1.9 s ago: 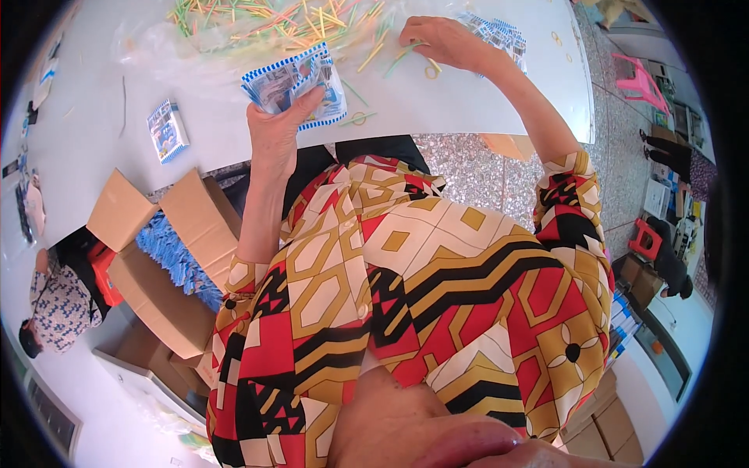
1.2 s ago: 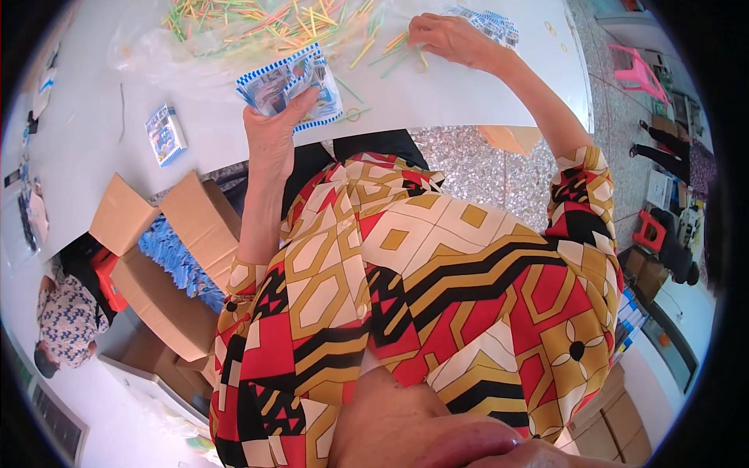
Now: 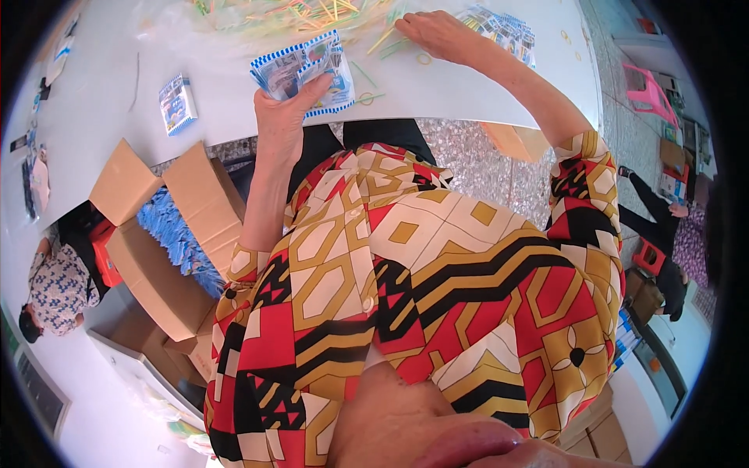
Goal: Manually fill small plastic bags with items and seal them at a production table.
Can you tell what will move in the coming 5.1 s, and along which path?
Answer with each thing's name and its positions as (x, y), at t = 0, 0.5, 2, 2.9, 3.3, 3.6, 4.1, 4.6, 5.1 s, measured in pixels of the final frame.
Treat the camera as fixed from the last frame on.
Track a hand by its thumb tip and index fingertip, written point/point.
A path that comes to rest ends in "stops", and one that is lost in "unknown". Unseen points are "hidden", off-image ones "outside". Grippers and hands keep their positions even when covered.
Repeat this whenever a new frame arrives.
stack of blue-and-white plastic bags: (289, 71) (285, 74) (286, 80) (306, 67) (310, 66) (307, 57) (287, 58) (279, 66) (282, 69)
blue-and-white plastic bag: (330, 75) (324, 79) (321, 78) (322, 72) (324, 68) (323, 56) (305, 46) (303, 55) (306, 61)
bunch of colored plastic sticks: hidden (405, 37) (422, 14) (371, 47) (345, 24) (333, 24) hidden hidden hidden
left hand: (326, 81)/(312, 60) (320, 85)/(305, 63) (321, 85)/(309, 65) (339, 74)/(336, 61) (345, 72)/(341, 58) (341, 67)/(334, 51) (314, 64)/(309, 49) (306, 70)/(300, 54) (309, 72)/(303, 56)
right hand: (416, 37)/(412, 31) (411, 39)/(407, 35) (407, 27)/(409, 23) (360, 58)/(352, 43) (347, 31)/(344, 23) (349, 22)/(329, 8) (358, 6)/outside outside outside

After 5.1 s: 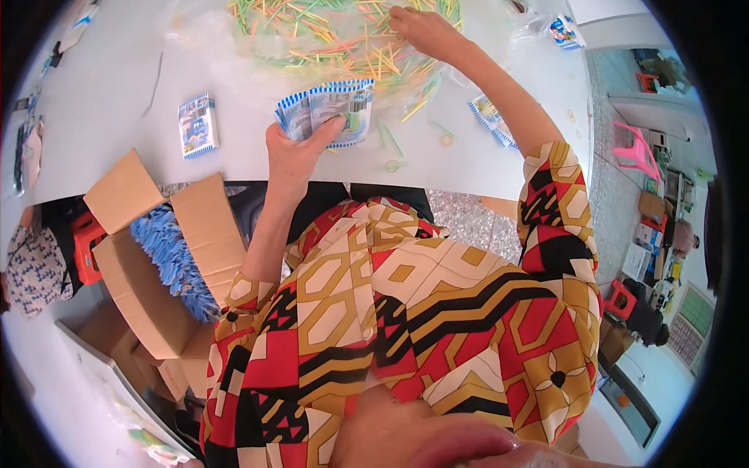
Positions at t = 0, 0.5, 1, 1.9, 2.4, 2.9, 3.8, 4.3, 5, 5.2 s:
stack of blue-and-white plastic bags: (314, 112) (312, 111) (323, 110) (307, 102) (317, 100) (348, 100) (321, 106) (309, 103) (271, 115) (274, 118)
blue-and-white plastic bag: (352, 112) (340, 103) (354, 99) (347, 84) (504, 98) (491, 104) stops
blue-and-white plastic bag: hidden hidden hidden hidden hidden hidden (360, 111) (346, 110) (314, 117) (318, 119)
bunch of orange and yellow plastic sticks: hidden (419, 22) (390, 56) hidden hidden hidden hidden hidden hidden hidden
left hand: (338, 121)/(333, 104) (338, 114)/(333, 102) (347, 113)/(342, 101) (345, 107)/(339, 88) (336, 99)/(343, 93) (366, 105)/(365, 94) (349, 117)/(347, 104) (340, 116)/(333, 94) (308, 126)/(291, 100) (312, 129)/(294, 102)
right hand: (405, 32)/(399, 28) (416, 23)/(418, 24) (392, 58)/(385, 50) (405, 74)/(397, 65) (516, 100)/(512, 94) (480, 87)/(483, 74) (378, 100)/(372, 84) (373, 106)/(364, 86) outside outside

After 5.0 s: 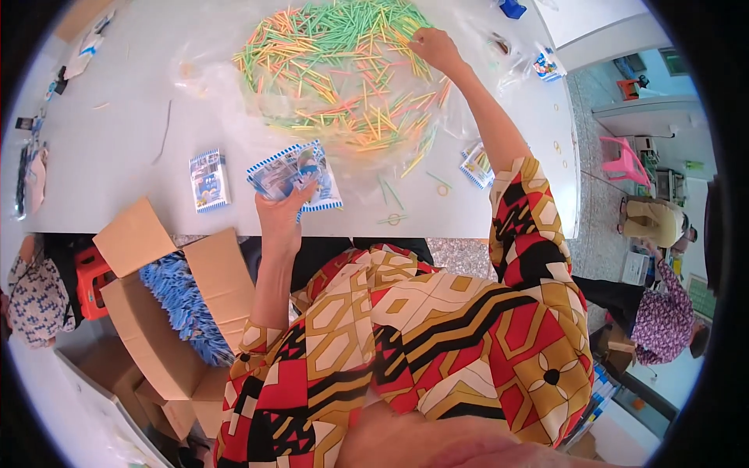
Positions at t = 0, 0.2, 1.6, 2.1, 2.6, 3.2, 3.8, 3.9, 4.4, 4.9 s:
stack of blue-and-white plastic bags: (279, 174) (281, 177) (298, 165) (320, 156) (325, 156) (324, 140) (321, 140) (318, 140) (321, 146) (329, 144)
blue-and-white plastic bag: (316, 175) (320, 182) (338, 172) (357, 167) (359, 167) (362, 157) (362, 157) (360, 156) (421, 134) (477, 146)
bunch of mostly yellow plastic sticks: hidden hidden (412, 65) (393, 110) (385, 118) (365, 119) (359, 117) (356, 113) hidden hidden
left hand: (311, 184)/(296, 161) (315, 187)/(299, 162) (325, 173)/(315, 157) (344, 165)/(338, 152) (349, 169)/(345, 152) (357, 157)/(351, 143) (354, 158)/(346, 139) (352, 158)/(344, 138) (338, 152)/(341, 142) (346, 151)/(345, 138)
right hand: (409, 43)/(416, 37) (409, 38)/(420, 33) (401, 75)/(403, 74) (384, 115)/(378, 100) (370, 136)/(368, 127) (383, 86)/(355, 96) (371, 110)/(356, 98) (377, 112)/(367, 109) (449, 113)/(441, 105) (496, 141)/(493, 136)

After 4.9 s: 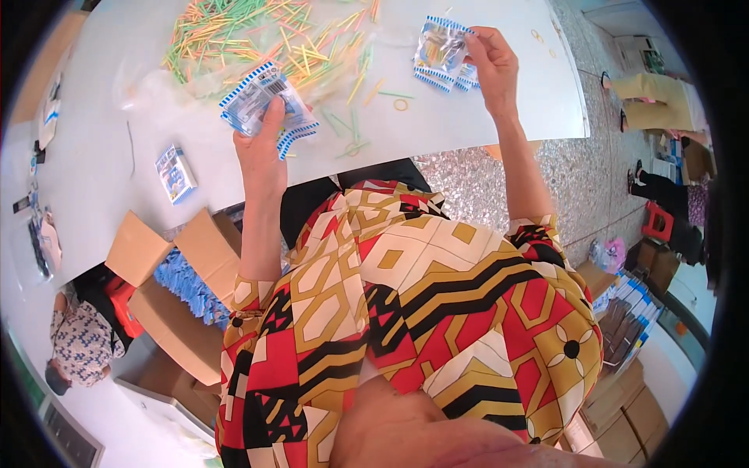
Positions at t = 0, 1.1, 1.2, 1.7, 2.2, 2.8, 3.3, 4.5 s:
stack of blue-and-white plastic bags: (258, 102) (263, 118) (265, 120) (256, 125) (263, 132) (243, 144) (242, 142) (249, 142)
blue-and-white plastic bag: (441, 49) (443, 67) stops
blue-and-white plastic bag: hidden (300, 98) (301, 98) (294, 107) (296, 129) (281, 118) (279, 117) (287, 119)
left hand: (276, 103)/(275, 88) (296, 113)/(294, 99) (297, 117)/(295, 102) (296, 121)/(285, 106) (298, 129)/(289, 119) (282, 135)/(267, 121) (280, 135)/(267, 121) (288, 134)/(275, 120)
right hand: (467, 40)/(463, 34) (314, 87)/(318, 77) (316, 85)/(318, 75) (314, 99)/(289, 74) (316, 128)/(306, 123) (309, 10)/outside (315, 5)/outside outside

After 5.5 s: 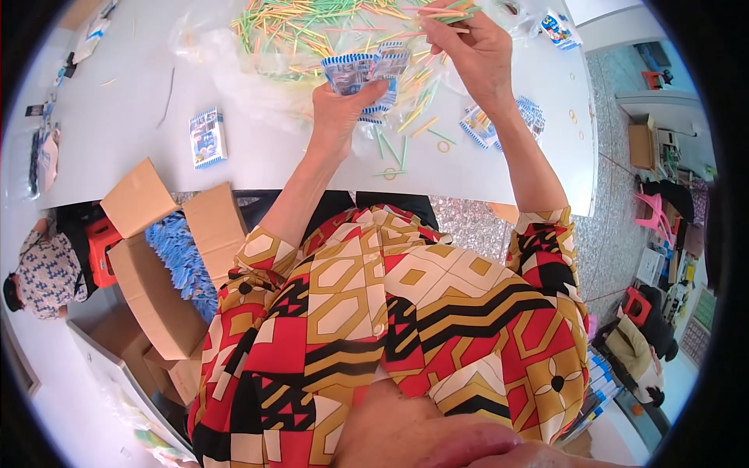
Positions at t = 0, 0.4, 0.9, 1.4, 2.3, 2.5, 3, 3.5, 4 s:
stack of blue-and-white plastic bags: (350, 74) (354, 73) (357, 67) (350, 64) (314, 68) (317, 67) (316, 72) (367, 73) (366, 77)
blue-and-white plastic bag: (387, 70) (396, 69) (401, 62) (389, 69) (358, 74) (358, 73) (356, 76) (407, 82) (407, 81)
bunch of green and orange plastic sticks: (446, 13) (430, 27) (412, 23) (398, 39) hidden hidden hidden hidden hidden
small bunch of pink plastic sticks: hidden hidden hidden hidden hidden hidden (401, 37) (455, 38) (450, 38)
left hand: (384, 87)/(377, 75) (389, 87)/(380, 71) (393, 80)/(385, 66) (383, 77)/(375, 63) (341, 70)/(330, 47) (342, 70)/(333, 49) (343, 77)/(334, 56) (392, 88)/(385, 72) (395, 91)/(392, 78)
right hand: (426, 24)/(422, 17) (416, 39)/(412, 31) (413, 24)/(401, 25) (413, 27)/(388, 23) (379, 72)/(381, 64) (379, 76)/(381, 69) (402, 44)/(406, 48) (474, 17)/(465, 5) (452, 31)/(448, 29)

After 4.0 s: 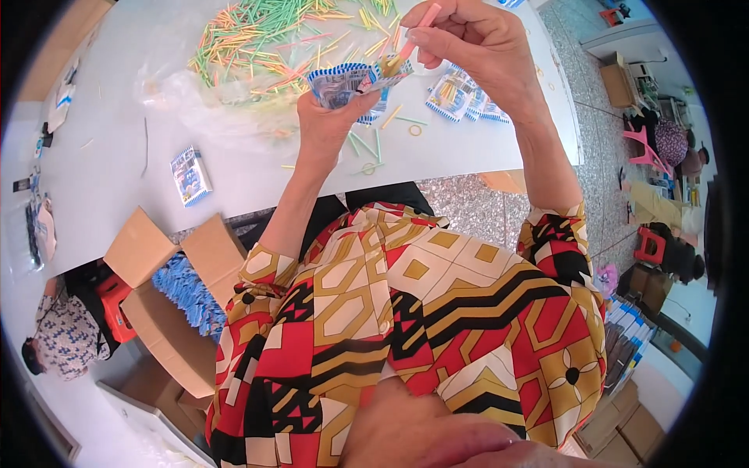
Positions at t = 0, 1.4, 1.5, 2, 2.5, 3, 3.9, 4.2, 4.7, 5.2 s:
stack of blue-and-white plastic bags: (339, 87) (321, 90) (325, 88) (336, 87) (356, 94) (348, 102) (316, 105) (316, 114) (327, 121) (334, 142)
blue-and-white plastic bag: (382, 84) (446, 67) (449, 77) (465, 89) stops
blue-and-white plastic bag: hidden hidden hidden hidden hidden hidden (359, 103) (354, 115) (357, 130) (365, 144)
left hand: (372, 95)/(366, 81) (346, 87)/(350, 84) (349, 89)/(352, 86) (347, 92)/(345, 84) (375, 104)/(372, 94) (357, 107)/(358, 94) (358, 118)/(351, 101) (358, 125)/(348, 107) (357, 127)/(352, 121) (361, 155)/(355, 146)
right hand: (416, 28)/(413, 26) (467, 66)/(463, 59) (471, 72)/(468, 65) (477, 81)/(478, 73) (401, 101)/(406, 93) (390, 104)/(397, 99) (377, 102)/(369, 77) (373, 109)/(362, 86) (373, 116)/(366, 103) (382, 132)/(376, 123)

